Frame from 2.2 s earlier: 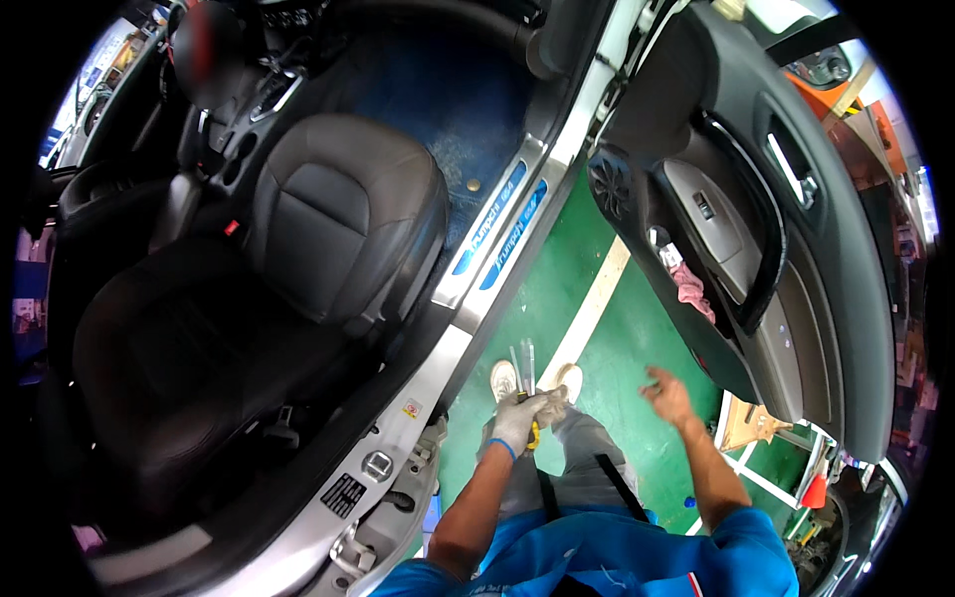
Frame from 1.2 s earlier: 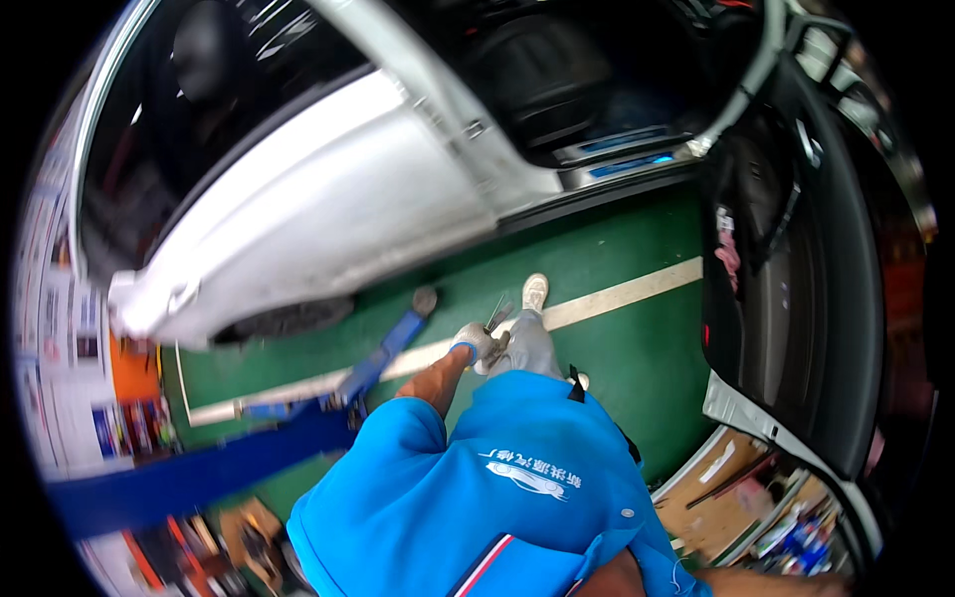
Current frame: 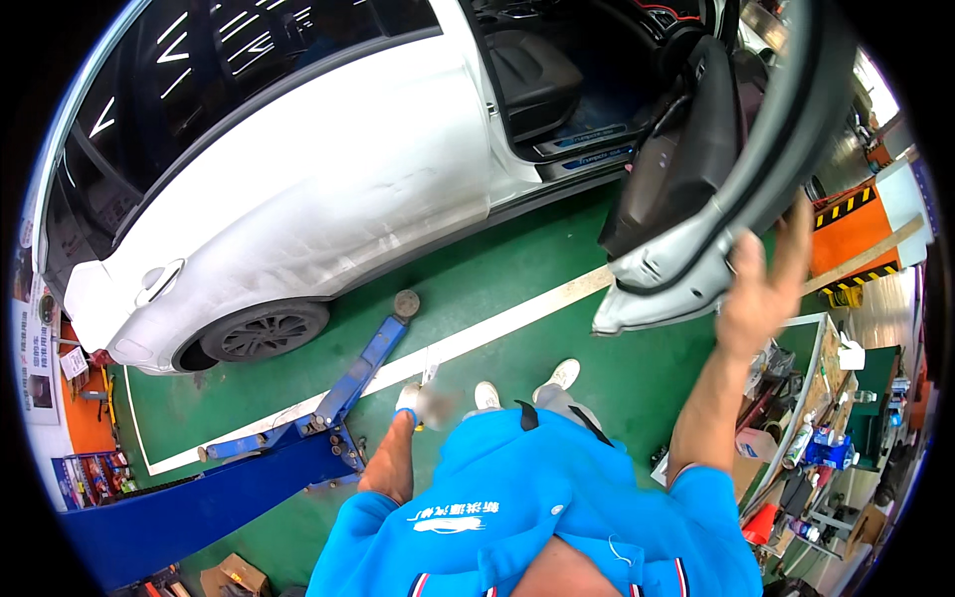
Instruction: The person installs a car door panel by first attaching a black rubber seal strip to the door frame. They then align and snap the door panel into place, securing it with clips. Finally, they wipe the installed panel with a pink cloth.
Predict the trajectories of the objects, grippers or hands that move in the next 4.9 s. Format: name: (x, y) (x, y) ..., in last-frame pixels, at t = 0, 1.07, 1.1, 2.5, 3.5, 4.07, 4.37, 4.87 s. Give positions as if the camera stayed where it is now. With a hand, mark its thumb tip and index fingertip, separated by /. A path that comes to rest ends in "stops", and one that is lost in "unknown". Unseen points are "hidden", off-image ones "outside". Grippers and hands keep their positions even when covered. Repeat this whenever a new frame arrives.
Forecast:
yellow-handled screwdriver and metal pry tools: (422, 391) (430, 458) (428, 459) (494, 504) (610, 273) (744, 203) (772, 188) (797, 167)
white car door with dark inner panel: (716, 187) (599, 113) stops
loose gray work glove: (437, 406) (453, 468) (452, 467) hidden (616, 314) (738, 249) (776, 206) (801, 182)
left hand: (438, 391)/(428, 394) (445, 456)/(444, 465) (446, 459)/(445, 468) (497, 497)/(502, 498) (622, 292)/(618, 290) (751, 216)/(748, 217) (776, 197)/(774, 200) (801, 175)/(798, 175)
right hand: (751, 228)/(800, 196) (547, 358)/(555, 361) (545, 354)/(552, 356) (479, 307)/(483, 306) (620, 286)/(600, 299) (741, 263)/(728, 262) (809, 239)/(806, 239) (892, 172)/(901, 166)

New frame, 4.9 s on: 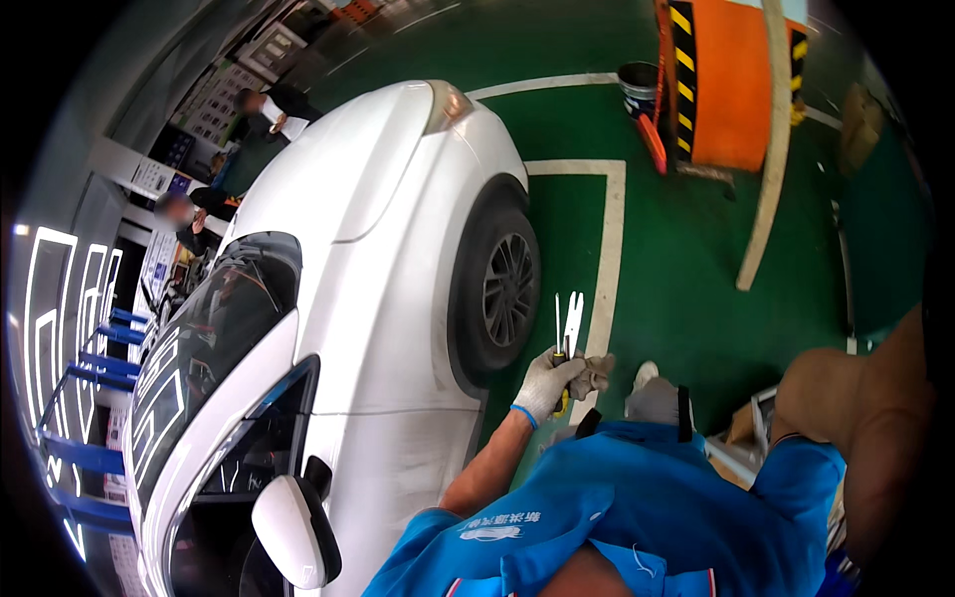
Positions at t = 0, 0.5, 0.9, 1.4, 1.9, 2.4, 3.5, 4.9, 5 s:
yellow-handled screwdriver and metal pry tools: (566, 349) (581, 197) (559, 62) (516, 20) (484, 25) (452, 11) (418, 1) outside outside
loose gray work glove: (592, 373) (607, 214) (563, 117) (526, 55) (503, 22) (477, 11) outside hidden hidden
left hand: (581, 363)/(580, 360) (598, 205)/(600, 203) (569, 64)/(574, 71) (531, 22)/(534, 25) (501, 22)/(497, 22) (465, 8)/(467, 8) outside outside outside

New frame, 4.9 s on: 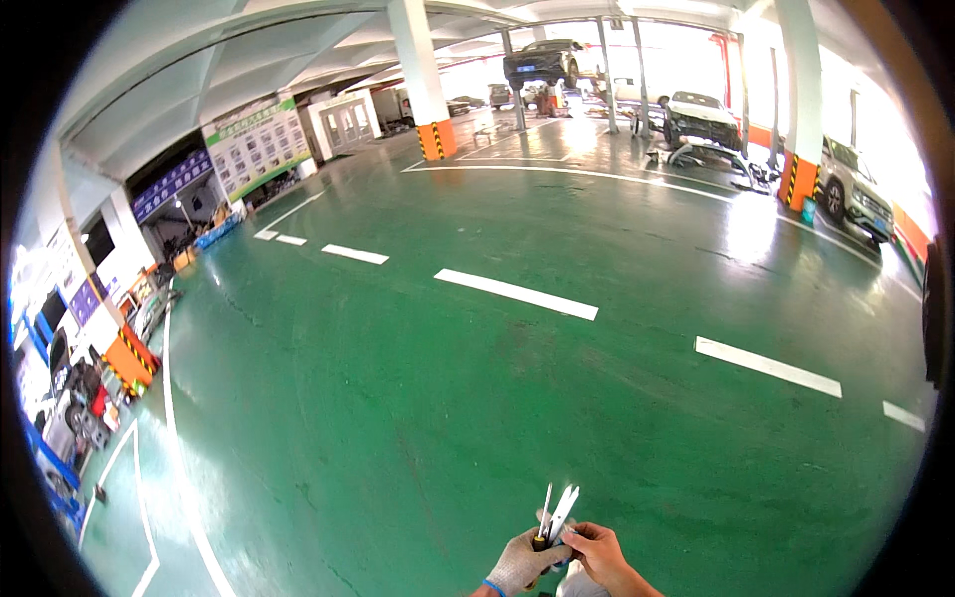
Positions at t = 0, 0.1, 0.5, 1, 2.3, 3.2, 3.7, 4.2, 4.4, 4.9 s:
yellow-handled screwdriver and metal pry tools: (549, 528) (539, 498) (496, 348) (520, 254) (534, 170) (519, 141) (518, 133) (520, 130) (519, 137) (529, 126)
left hand: (572, 549)/(563, 544) (553, 512)/(553, 519) (512, 369)/(515, 371) (524, 266)/(523, 272) (532, 178)/(533, 177) (521, 143)/(521, 144) (522, 132)/(522, 134) (523, 129)/(524, 131) (520, 137)/(521, 138) (532, 126)/(533, 128)
right hand: (566, 535)/(562, 530) (555, 514)/(551, 512) (518, 380)/(519, 367) (524, 307)/(527, 312) (527, 186)/(521, 190) (522, 153)/(521, 157) (575, 184)/(575, 186) (566, 157)/(567, 159) (562, 143)/(563, 145) (567, 159)/(568, 160)

